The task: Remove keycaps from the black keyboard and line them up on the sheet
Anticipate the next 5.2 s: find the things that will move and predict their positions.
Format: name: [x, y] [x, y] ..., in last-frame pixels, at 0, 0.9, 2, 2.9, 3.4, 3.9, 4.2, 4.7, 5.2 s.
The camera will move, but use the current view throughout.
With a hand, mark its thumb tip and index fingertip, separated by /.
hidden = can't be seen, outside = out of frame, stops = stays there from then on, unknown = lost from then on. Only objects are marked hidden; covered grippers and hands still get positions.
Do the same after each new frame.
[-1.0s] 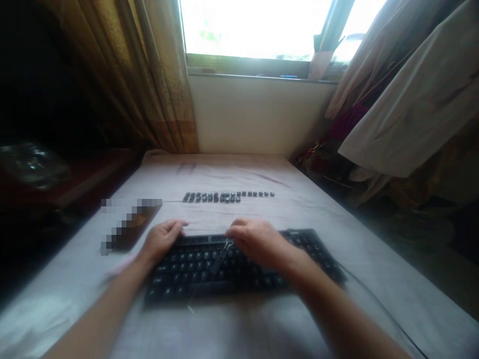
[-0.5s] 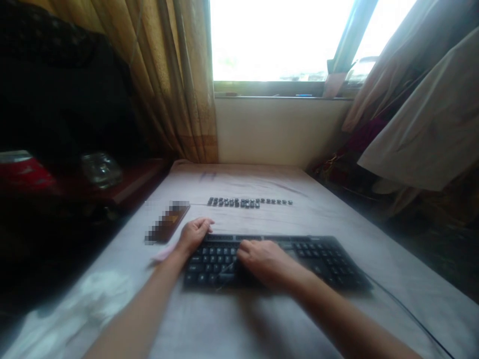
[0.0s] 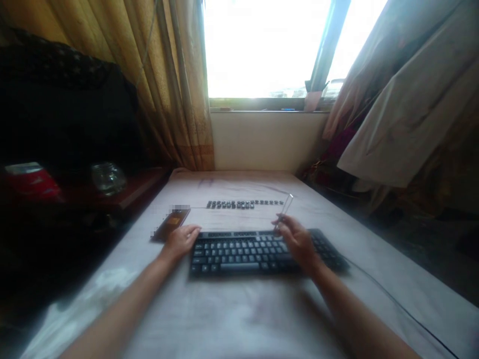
wire keycap puller: [283, 213] [308, 218] [318, 216] [285, 201] [266, 217] [262, 222] [261, 224] [261, 226] [263, 222]
left hand: [199, 230]/[201, 231] [188, 248]/[189, 242] [187, 253]/[197, 237] [201, 240]/[205, 230] [199, 243]/[203, 233] [203, 241]/[206, 231] stops
right hand: [280, 223]/[276, 217] [297, 214]/[299, 215] [307, 212]/[312, 215] [278, 204]/[279, 206] [262, 222]/[261, 223] [261, 226]/[258, 228] [260, 227]/[257, 230] [258, 230]/[257, 233] [259, 227]/[259, 229]

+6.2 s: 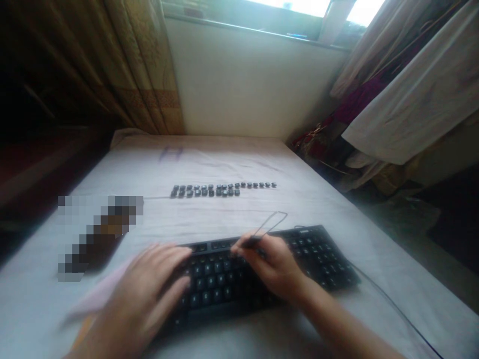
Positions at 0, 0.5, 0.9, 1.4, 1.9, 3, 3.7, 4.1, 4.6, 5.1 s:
wire keycap puller: [253, 241] [244, 257] [247, 268] [234, 273] hidden [232, 264] [232, 264] [232, 264] [232, 264] [225, 270]
black keycap: [235, 253] [222, 263] [216, 262] [211, 253] [214, 254] [249, 191] [246, 191] stops
left hand: [184, 282]/[190, 254] [224, 274]/[224, 271] [213, 267]/[217, 258] [201, 263]/[210, 249] [204, 267]/[214, 249] [174, 246]/[180, 229] [174, 241]/[180, 230] [175, 241]/[181, 231] [174, 235]/[177, 232] [175, 237]/[178, 233]
right hand: [241, 250]/[237, 252] [236, 261]/[227, 262] [239, 257]/[226, 256] [233, 259]/[223, 258] [229, 261]/[218, 252] [253, 194]/[249, 192] [246, 193]/[242, 190] [247, 193]/[243, 188] [240, 242]/[230, 245] [237, 251]/[236, 259]

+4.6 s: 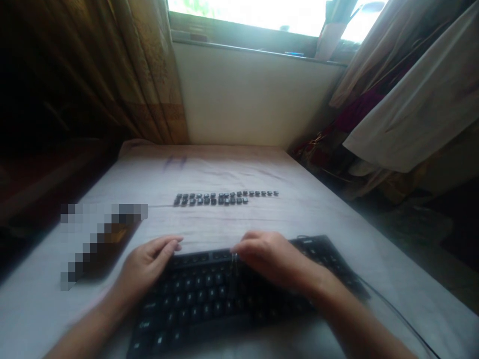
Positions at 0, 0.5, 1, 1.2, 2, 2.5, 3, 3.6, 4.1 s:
wire keycap puller: [234, 276] [226, 281] [279, 214] [273, 225] [274, 232] [267, 246] [265, 245] [277, 230] [271, 244]
black keycap: hidden hidden hidden hidden hidden hidden hidden [263, 252] [252, 259]
left hand: [176, 244]/[180, 241] [177, 245]/[180, 242] [178, 246]/[180, 243] [177, 247]/[179, 243] [177, 247]/[178, 244] [179, 246]/[180, 243] [179, 247]/[179, 244] [179, 247]/[180, 245] [186, 255]/[188, 247]
right hand: [241, 251]/[232, 255] [239, 261]/[238, 270] [261, 233]/[266, 232] [264, 240]/[264, 237] [266, 238]/[267, 235] [260, 254]/[258, 254] [258, 252]/[257, 255] [267, 236]/[266, 241] [258, 251]/[256, 252]

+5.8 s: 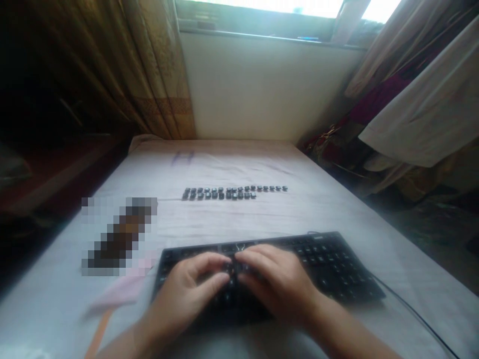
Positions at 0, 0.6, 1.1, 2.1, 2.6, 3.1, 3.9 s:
wire keycap puller: [241, 271] [241, 270] [241, 269] [241, 269] [241, 269] [236, 274] [233, 253]
black keycap: [231, 265] [233, 264] [261, 194] stops
left hand: [227, 275]/[230, 268] [223, 274]/[231, 258] [190, 240]/[193, 232] [189, 237]/[192, 233] stops
right hand: [244, 274]/[236, 264] [242, 266]/[234, 258] [264, 198]/[261, 194] [266, 199]/[263, 196] [261, 246]/[254, 248] [248, 267]/[237, 275] [256, 252]/[251, 254]

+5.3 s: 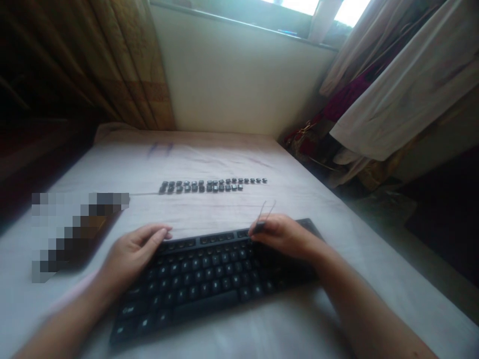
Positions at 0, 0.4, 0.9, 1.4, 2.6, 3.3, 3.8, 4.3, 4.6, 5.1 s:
wire keycap puller: [260, 228] [258, 227] [268, 213] [254, 228] [232, 271] [222, 267] [222, 265] stops
black keycap: hidden hidden [253, 236] [237, 245] [205, 260] [204, 258] [210, 255] [250, 187] [249, 187] [246, 185]
left hand: [166, 233]/[168, 232] [167, 234]/[168, 232] [166, 234]/[168, 232] [167, 237]/[170, 233] [202, 272]/[207, 257] [197, 268]/[209, 253] [196, 272]/[207, 246] [176, 250]/[180, 232] [176, 250]/[183, 235] [176, 252]/[184, 238]
right hand: [253, 237]/[250, 239] [252, 235]/[252, 240] [257, 222]/[258, 229] [241, 237]/[239, 243] [226, 258]/[213, 253] [217, 264]/[210, 255] [220, 255]/[216, 250] [254, 189]/[252, 188] [251, 189]/[249, 186] [249, 187]/[246, 186]

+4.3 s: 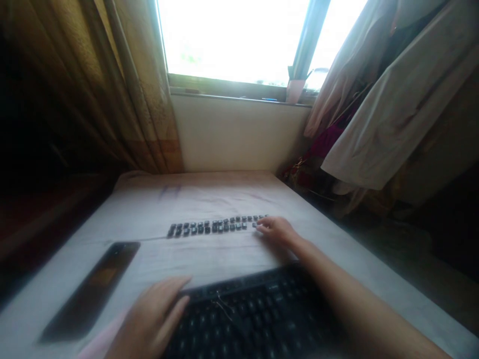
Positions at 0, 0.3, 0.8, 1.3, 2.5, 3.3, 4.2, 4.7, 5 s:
wire keycap puller: [233, 319] [233, 319] [233, 319] [233, 319] [232, 310] [224, 312] [286, 242] [293, 263] [297, 269]
right hand: [259, 227]/[256, 225] [256, 227]/[254, 223] [254, 225]/[251, 223] [258, 230]/[255, 227] [233, 312]/[232, 313] [238, 304]/[238, 313] [275, 258]/[280, 255] [280, 263]/[280, 264] [284, 268]/[284, 271]

